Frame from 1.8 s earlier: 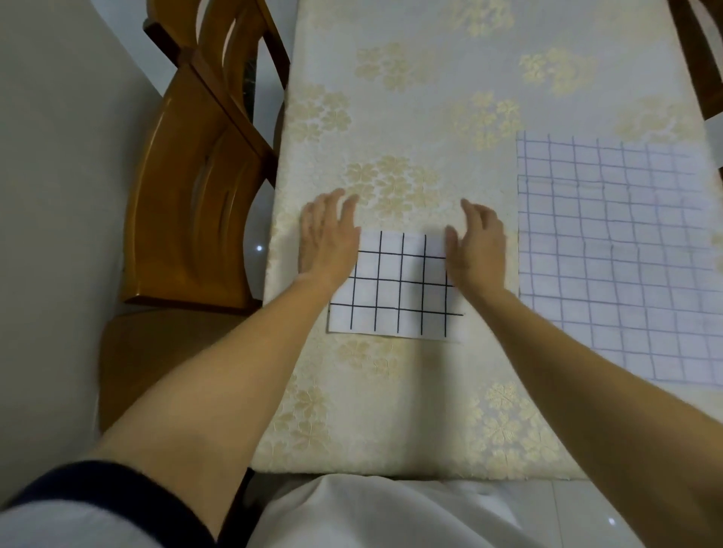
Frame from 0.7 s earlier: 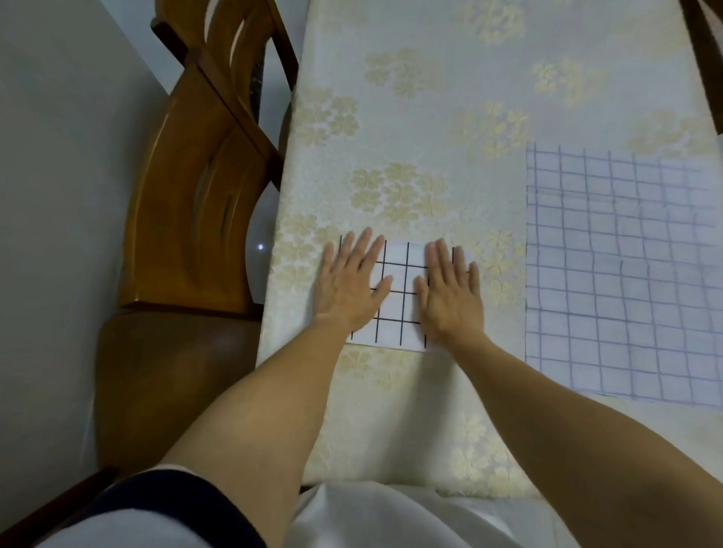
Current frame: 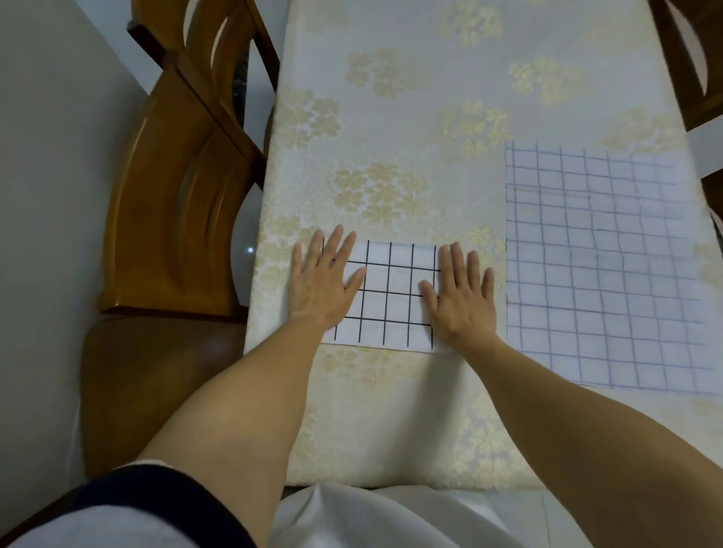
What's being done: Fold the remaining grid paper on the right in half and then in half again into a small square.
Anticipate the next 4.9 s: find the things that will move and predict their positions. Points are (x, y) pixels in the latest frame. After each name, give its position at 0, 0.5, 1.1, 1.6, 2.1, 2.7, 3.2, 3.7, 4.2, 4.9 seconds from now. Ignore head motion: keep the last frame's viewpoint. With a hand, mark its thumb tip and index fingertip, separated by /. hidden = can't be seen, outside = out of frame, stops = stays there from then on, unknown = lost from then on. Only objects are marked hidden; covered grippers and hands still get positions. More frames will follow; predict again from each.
white cloth with black grid lines: (386, 295) (386, 295) (386, 293) (382, 292) (380, 290) (347, 284) (354, 296) (355, 301) (363, 304) (386, 302)
left hand: (359, 265)/(346, 230) (362, 278)/(364, 241) (381, 282)/(377, 247) (377, 280)/(373, 243) (374, 275)/(367, 241) (339, 249)/(337, 268) (324, 262)/(307, 245) (377, 268)/(391, 253) (375, 261)/(375, 253) (350, 258)/(349, 262)
right hand: (427, 281)/(450, 249) (447, 289)/(472, 275) (434, 286)/(441, 296) (428, 282)/(423, 297) (411, 272)/(407, 274) (331, 298)/(345, 258) (367, 323)/(372, 291) (384, 297)/(390, 300) (404, 289)/(401, 293) (435, 279)/(429, 275)

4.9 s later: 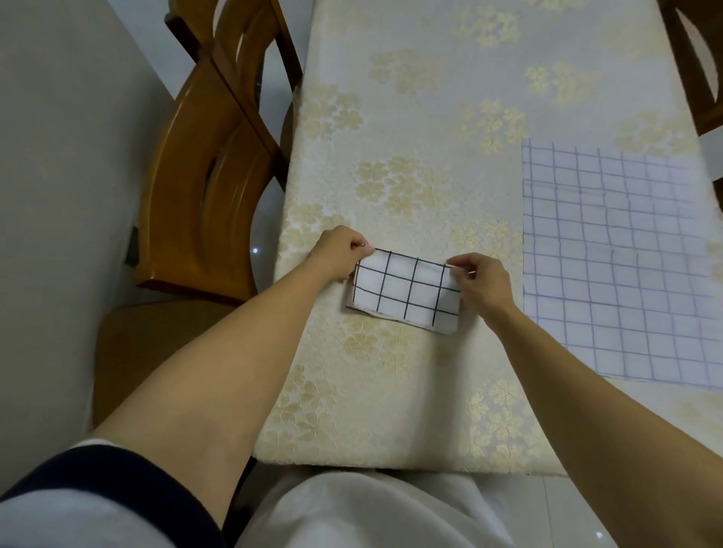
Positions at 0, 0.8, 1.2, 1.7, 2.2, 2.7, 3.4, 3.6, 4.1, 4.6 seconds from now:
white cloth with black grid lines: (406, 289) (406, 285) (406, 285) (406, 285) (406, 285) (410, 287) (420, 285) (472, 295) (715, 373) outside
left hand: (373, 245)/(370, 250) (394, 282)/(398, 247) (378, 268)/(367, 231) (363, 276)/(355, 242) (398, 277)/(392, 241) (395, 257)/(385, 240) (389, 263)/(386, 267) (439, 248)/(440, 250) (659, 309)/(666, 321) outside
right hand: (455, 268)/(448, 264) (414, 290)/(422, 258) (429, 272)/(442, 241) (441, 283)/(460, 253) (430, 277)/(447, 245) (419, 268)/(442, 250) (449, 277)/(455, 279) (523, 279)/(514, 288) outside outside

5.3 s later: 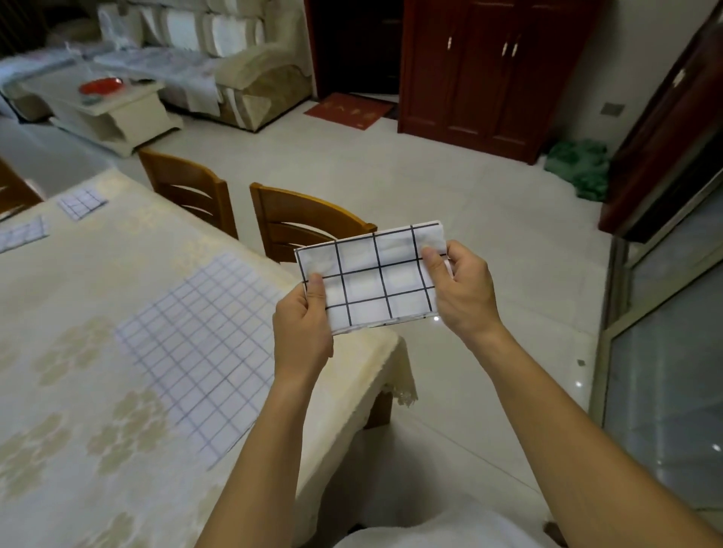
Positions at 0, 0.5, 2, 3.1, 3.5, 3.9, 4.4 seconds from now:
white cloth with black grid lines: (372, 279) (445, 205) (380, 74) (265, 44) (214, 55) (160, 40) (94, 38)
left hand: (313, 273)/(324, 312) (404, 197)/(403, 235) (358, 72)/(365, 88) (248, 45)/(254, 55) (196, 49)/(206, 74) (144, 41)/(152, 49) (76, 47)/(95, 58)
right hand: (425, 247)/(425, 267) (487, 180)/(484, 199) (389, 58)/(389, 74) (270, 40)/(271, 47) (216, 49)/(217, 52) (160, 33)/(161, 37) (94, 29)/(97, 31)

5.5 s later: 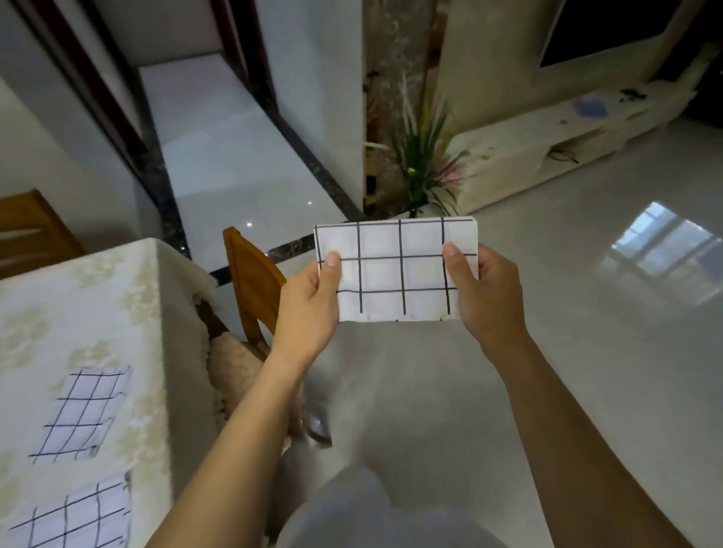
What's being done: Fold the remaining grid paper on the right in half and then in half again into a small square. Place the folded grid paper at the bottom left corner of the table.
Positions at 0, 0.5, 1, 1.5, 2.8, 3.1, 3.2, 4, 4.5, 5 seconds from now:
white cloth with black grid lines: (396, 270) (303, 157) (228, 155) (189, 140) (58, 181) (13, 198) outside (69, 322) (91, 336) (92, 333)
left hand: (336, 255)/(353, 288) (254, 152)/(261, 179) (189, 155)/(214, 162) (158, 145)/(186, 154) (68, 177)/(107, 185) (21, 200)/(66, 201) (5, 213)/(51, 213) (104, 315)/(118, 303) (119, 326)/(128, 319) (118, 329)/(131, 321)
right hand: (450, 244)/(438, 260) (333, 131)/(327, 138) (242, 127)/(240, 131) (190, 110)/(186, 116) (13, 155)/(34, 170) outside outside (19, 320)/(33, 316) (42, 341)/(49, 340) (52, 333)/(51, 329)

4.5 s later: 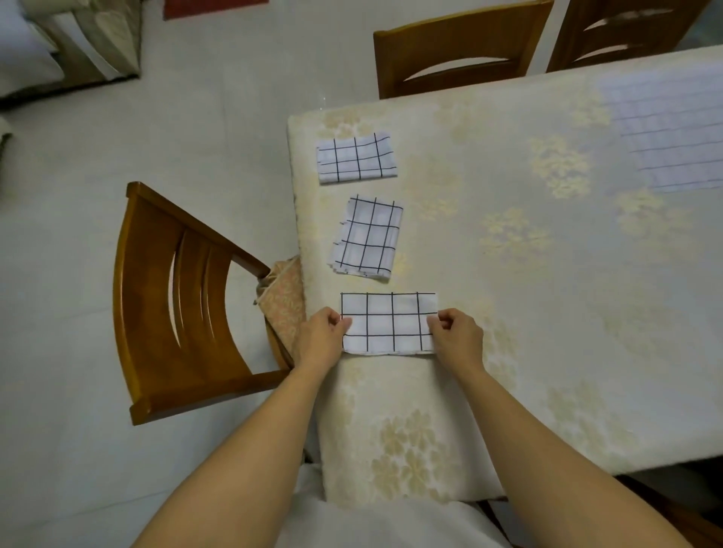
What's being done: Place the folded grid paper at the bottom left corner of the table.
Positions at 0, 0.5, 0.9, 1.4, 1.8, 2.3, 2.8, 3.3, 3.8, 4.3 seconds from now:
left hand: (347, 315)/(340, 326) (349, 315)/(338, 325) (377, 317)/(375, 295) (363, 332)/(350, 294) (162, 338)/(165, 331) outside outside outside outside outside
right hand: (435, 318)/(431, 322) (433, 334)/(438, 342) (410, 323)/(411, 307) (422, 336)/(436, 309) (250, 303)/(258, 311) outside outside outside outside outside

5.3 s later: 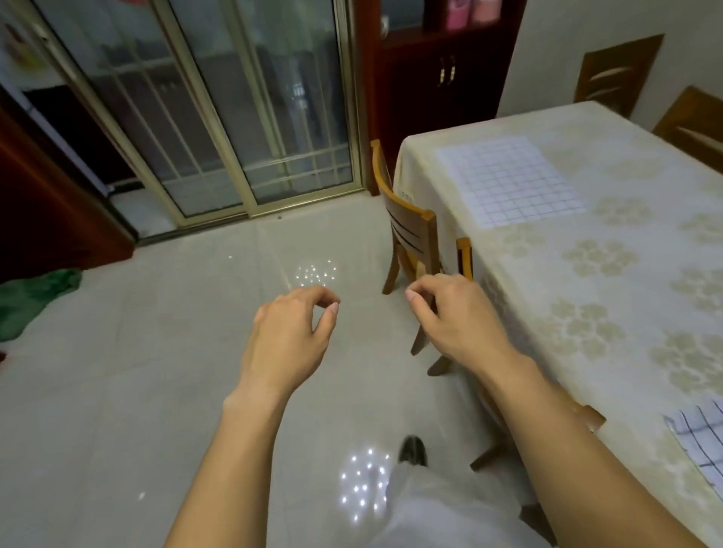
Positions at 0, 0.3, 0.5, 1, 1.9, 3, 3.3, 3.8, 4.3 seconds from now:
left hand: (331, 304)/(337, 305) (307, 198)/(311, 203) (298, 171)/(302, 176) (284, 105)/(288, 109) (331, 36)/(332, 41) (459, 20)/(462, 23) (493, 17)/(495, 20) (556, 39)/(560, 44) (524, 128)/(543, 138)
right hand: (411, 291)/(409, 295) (361, 192)/(356, 198) (343, 153)/(339, 157) (320, 95)/(320, 101) (358, 31)/(359, 37) (476, 18)/(477, 23) (509, 17)/(511, 21) (552, 47)/(557, 51) (498, 137)/(499, 146)

